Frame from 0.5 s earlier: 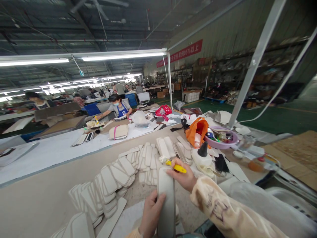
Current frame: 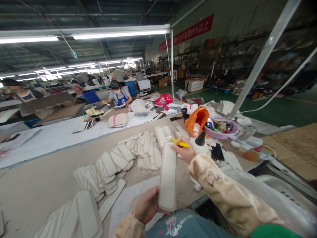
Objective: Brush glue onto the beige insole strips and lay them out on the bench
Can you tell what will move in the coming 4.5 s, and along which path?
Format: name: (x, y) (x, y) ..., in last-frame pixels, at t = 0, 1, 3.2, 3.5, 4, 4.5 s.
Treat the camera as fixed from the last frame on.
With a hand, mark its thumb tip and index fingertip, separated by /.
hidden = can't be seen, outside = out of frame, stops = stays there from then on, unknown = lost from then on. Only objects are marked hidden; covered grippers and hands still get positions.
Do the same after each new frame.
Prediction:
yellow-handled glue brush: (180, 143) (193, 145) (164, 169) (169, 176) (165, 186) (145, 196)
beige insole strip with white pad: (168, 177) (179, 180) (117, 158) stops
left hand: (159, 186)/(169, 190) (183, 199)/(183, 194) (111, 151)/(109, 150) (129, 182)/(127, 173) (138, 222)/(135, 197) (138, 220)/(135, 197)
right hand: (171, 145)/(178, 144) (187, 148)/(192, 147) (160, 172)/(164, 173) (166, 176)/(168, 177) (162, 186)/(163, 191) (142, 199)/(143, 202)

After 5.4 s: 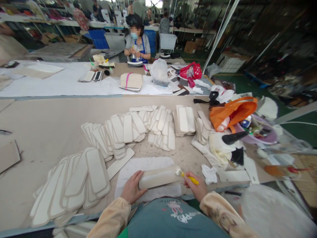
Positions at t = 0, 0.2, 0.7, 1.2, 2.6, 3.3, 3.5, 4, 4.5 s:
yellow-handled glue brush: (188, 177) (171, 182) (167, 183) (186, 179) (166, 180) (159, 185) (173, 180) (161, 180) (190, 174)
right hand: (184, 176)/(183, 180) (169, 183)/(169, 187) (165, 186)/(165, 188) (184, 181)/(183, 183) (161, 182)/(162, 185) (157, 189)/(156, 190) (171, 182)/(171, 185) (158, 182)/(158, 184) (187, 175)/(186, 177)

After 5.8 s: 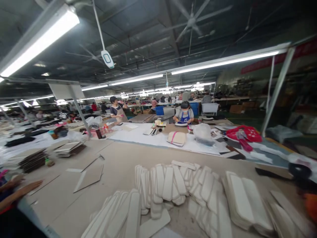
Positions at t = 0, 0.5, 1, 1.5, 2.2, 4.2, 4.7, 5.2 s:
yellow-handled glue brush: hidden hidden outside outside outside hidden hidden (248, 237)
white pad strip: hidden (158, 218) (157, 218) outside outside outside outside outside

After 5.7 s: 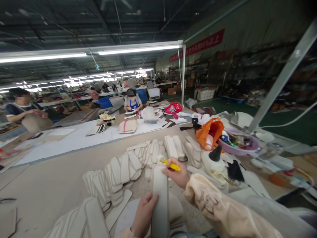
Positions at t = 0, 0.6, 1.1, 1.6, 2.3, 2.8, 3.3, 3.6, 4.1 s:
yellow-handled glue brush: (170, 165) (174, 163) (174, 162) (178, 154) (173, 158) (162, 161) (183, 183) (183, 190) (174, 205)
beige insole strip: (160, 202) (165, 202) (165, 202) (169, 193) (167, 199) (151, 191) (122, 167) (119, 166) (119, 166)
white pad strip: (160, 202) (164, 201) (164, 202) (169, 193) (167, 199) (152, 191) (122, 167) (119, 166) (119, 166)
left hand: (159, 194)/(163, 194) (163, 194)/(166, 198) (164, 196)/(168, 196) (170, 217)/(175, 208) (165, 221)/(171, 214) (147, 189)/(152, 190) (119, 163)/(121, 163) (134, 183)/(132, 177) outside/(143, 214)
right hand: (163, 171)/(169, 168) (166, 170)/(172, 167) (167, 168)/(173, 165) (172, 160)/(178, 157) (168, 163)/(174, 162) (158, 166)/(163, 164) (179, 185)/(183, 187) (180, 192)/(183, 195) (172, 207)/(172, 212)

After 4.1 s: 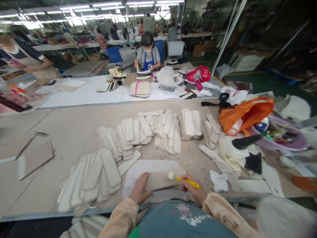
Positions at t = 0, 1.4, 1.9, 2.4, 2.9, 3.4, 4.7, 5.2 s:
yellow-handled glue brush: (184, 180) (177, 185) (169, 181) (159, 184) (158, 182) (196, 172) (193, 178) (161, 186)
right hand: (183, 181)/(181, 184) (176, 186)/(175, 186) (168, 182)/(166, 183) (157, 187)/(155, 188) (158, 183)/(156, 184) (193, 172)/(191, 173) (190, 179)/(187, 179) (160, 189)/(157, 189)

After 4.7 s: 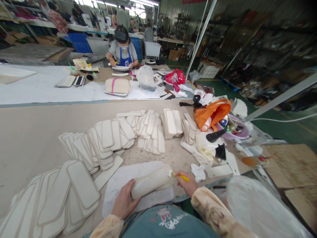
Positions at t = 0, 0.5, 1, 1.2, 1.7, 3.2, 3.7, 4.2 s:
yellow-handled glue brush: (179, 175) (150, 192) (153, 188) (149, 186) (153, 183) hidden hidden (183, 168)
white pad strip: hidden hidden hidden hidden hidden (106, 174) (109, 170) (121, 180)
left hand: (136, 197)/(134, 182) (137, 198)/(135, 182) (138, 198)/(135, 182) (137, 198)/(135, 182) (137, 197)/(135, 182) (121, 187)/(119, 177) (101, 182)/(107, 179) (119, 181)/(119, 188)
right hand: (177, 177)/(174, 177) (149, 196)/(145, 197) (153, 191)/(150, 191) (149, 188)/(146, 188) (151, 184)/(148, 184) unknown

